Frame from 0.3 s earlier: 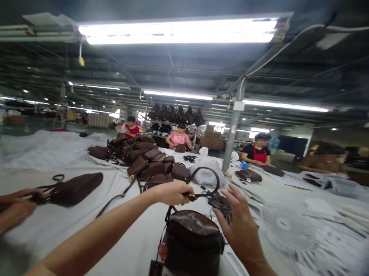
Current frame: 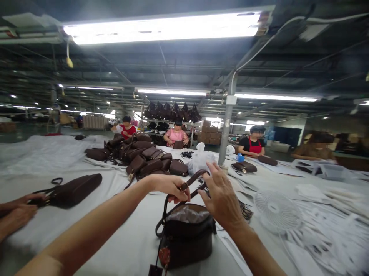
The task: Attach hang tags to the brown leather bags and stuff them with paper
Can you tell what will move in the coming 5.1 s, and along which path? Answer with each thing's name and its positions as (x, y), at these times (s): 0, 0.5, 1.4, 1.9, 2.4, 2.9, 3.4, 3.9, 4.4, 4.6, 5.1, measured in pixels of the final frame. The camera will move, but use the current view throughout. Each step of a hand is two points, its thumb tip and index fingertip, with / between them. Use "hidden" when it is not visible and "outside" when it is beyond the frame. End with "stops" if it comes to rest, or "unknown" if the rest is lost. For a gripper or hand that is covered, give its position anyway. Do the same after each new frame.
brown leather bag: (187, 234) (178, 228) (164, 228) (165, 217) (164, 223) (162, 223) (163, 226) (161, 225) (164, 221) (166, 223) (170, 219)
black and gold hang tag: (155, 271) (163, 274) (124, 261) (125, 258) (127, 256) (124, 254) (128, 253) (124, 256) (127, 256) (133, 254) (141, 249)
left hand: (187, 200)/(189, 203) (157, 167)/(154, 176) (159, 175)/(161, 176) (165, 175)/(169, 183) (138, 164)/(142, 173) (158, 169)/(154, 177) (148, 162)/(150, 173) (173, 192)/(171, 187) (169, 193)/(173, 188) (172, 194)/(170, 194) (173, 188)/(169, 189)
right hand: (204, 188)/(199, 174) (267, 178)/(272, 179) (167, 184)/(168, 174) (170, 179)/(169, 182) unknown

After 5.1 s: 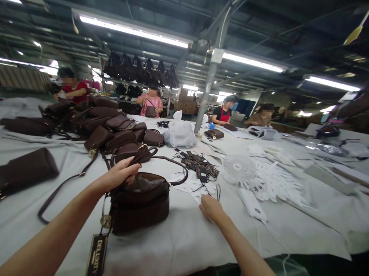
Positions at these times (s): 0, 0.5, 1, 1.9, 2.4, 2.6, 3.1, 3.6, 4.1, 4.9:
brown leather bag: (140, 203) (141, 205) (138, 209) (134, 212) (125, 221) (131, 215) (126, 219) (133, 219) stops
black and gold hang tag: (97, 255) (96, 262) (90, 268) (80, 275) outside (78, 270) (77, 269) (88, 261) (82, 265) hidden
white paper strip: (207, 209) (204, 210) (201, 211) (191, 201) (142, 180) (153, 191) (144, 176) (152, 197) (147, 192) (149, 173)
left hand: (143, 167)/(138, 168) (142, 166)/(137, 168) (140, 165)/(134, 167) (138, 167)/(134, 168) (135, 177)/(135, 172) (135, 174)/(135, 172) (137, 172)/(137, 170) (146, 179)/(146, 179) (144, 171)/(145, 172) (144, 170)/(150, 174)
right hand: (203, 205)/(202, 203) (200, 206)/(203, 207) (204, 208)/(201, 200) (187, 205)/(183, 210) (141, 192)/(143, 191) (187, 184)/(162, 189) (147, 180)/(145, 188) (142, 168)/(145, 176) (143, 161)/(144, 168) (140, 181)/(142, 169)

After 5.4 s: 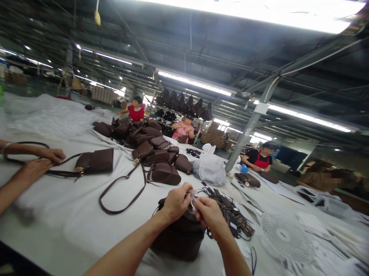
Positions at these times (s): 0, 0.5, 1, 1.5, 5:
brown leather bag: (178, 235) (179, 234) (181, 235) (181, 229) (184, 231)
left hand: (189, 195)/(192, 194) (189, 199)/(192, 202) (191, 198)/(192, 202) (187, 203)/(191, 206) (190, 249)/(185, 247)
right hand: (191, 198)/(195, 209) (193, 198)/(195, 205) (197, 193)/(193, 194) (201, 186)/(200, 189) unknown

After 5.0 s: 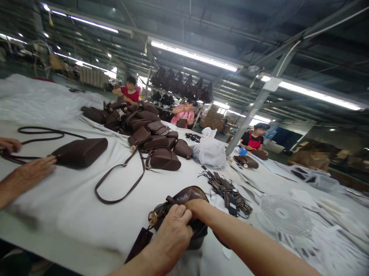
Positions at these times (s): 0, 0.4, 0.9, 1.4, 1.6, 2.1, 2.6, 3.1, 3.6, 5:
brown leather bag: (186, 218) (190, 219) (195, 219) (198, 222) (199, 220) (193, 220) (192, 217) (191, 219) (193, 220) (201, 222)
black and gold hang tag: (139, 245) (142, 257) (150, 238) (158, 239) (158, 240) (155, 233) (155, 229) (152, 235) (153, 235) (163, 228)
left hand: (192, 234)/(186, 233) (183, 228)/(182, 228) (186, 220)/(186, 213) (214, 216)/(210, 219) (208, 201)/(207, 198) (197, 187)/(196, 192) (199, 206)/(203, 195) (200, 210)/(202, 215) (202, 209)/(206, 214) (217, 220)/(217, 213)

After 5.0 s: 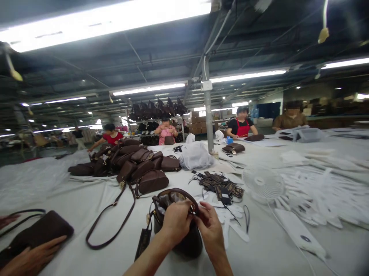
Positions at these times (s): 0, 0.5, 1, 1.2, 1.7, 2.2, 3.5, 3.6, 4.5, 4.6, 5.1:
brown leather bag: (179, 225) (178, 228) (178, 231) (183, 242) (189, 245) (191, 252) (177, 239) (178, 239) (181, 234) (183, 233) (187, 236)
black and gold hang tag: (143, 245) (143, 243) (144, 241) (145, 243) (144, 264) outside outside outside outside outside outside

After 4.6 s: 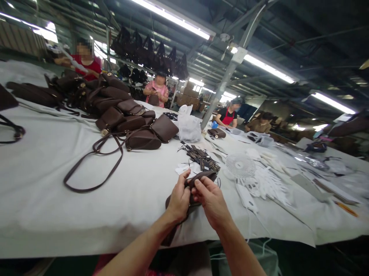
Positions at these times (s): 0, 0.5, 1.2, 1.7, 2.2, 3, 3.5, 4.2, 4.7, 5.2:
brown leather bag: (190, 193) (191, 196) (197, 194) (197, 194) (197, 195) (197, 201) (196, 200) (197, 198) stops
black and gold hang tag: (170, 236) (171, 234) (172, 238) (173, 237) (173, 238) (171, 237) (172, 235) (174, 236) (176, 235) (174, 224)
left hand: (189, 187)/(191, 173) (189, 190)/(194, 183) (197, 199)/(197, 184) (195, 196)/(196, 182) (196, 203)/(198, 186) (196, 208)/(199, 188) (189, 202)/(200, 186) (189, 205)/(198, 186) (190, 201)/(196, 184) (185, 191)/(189, 177)
right hand: (195, 181)/(192, 181) (195, 192)/(194, 184) (209, 192)/(206, 188) (199, 195)/(198, 186) (203, 186)/(206, 196) (195, 193)/(202, 206) (198, 191)/(204, 203) (195, 197)/(202, 212) (202, 190)/(206, 186) (211, 198)/(203, 174)

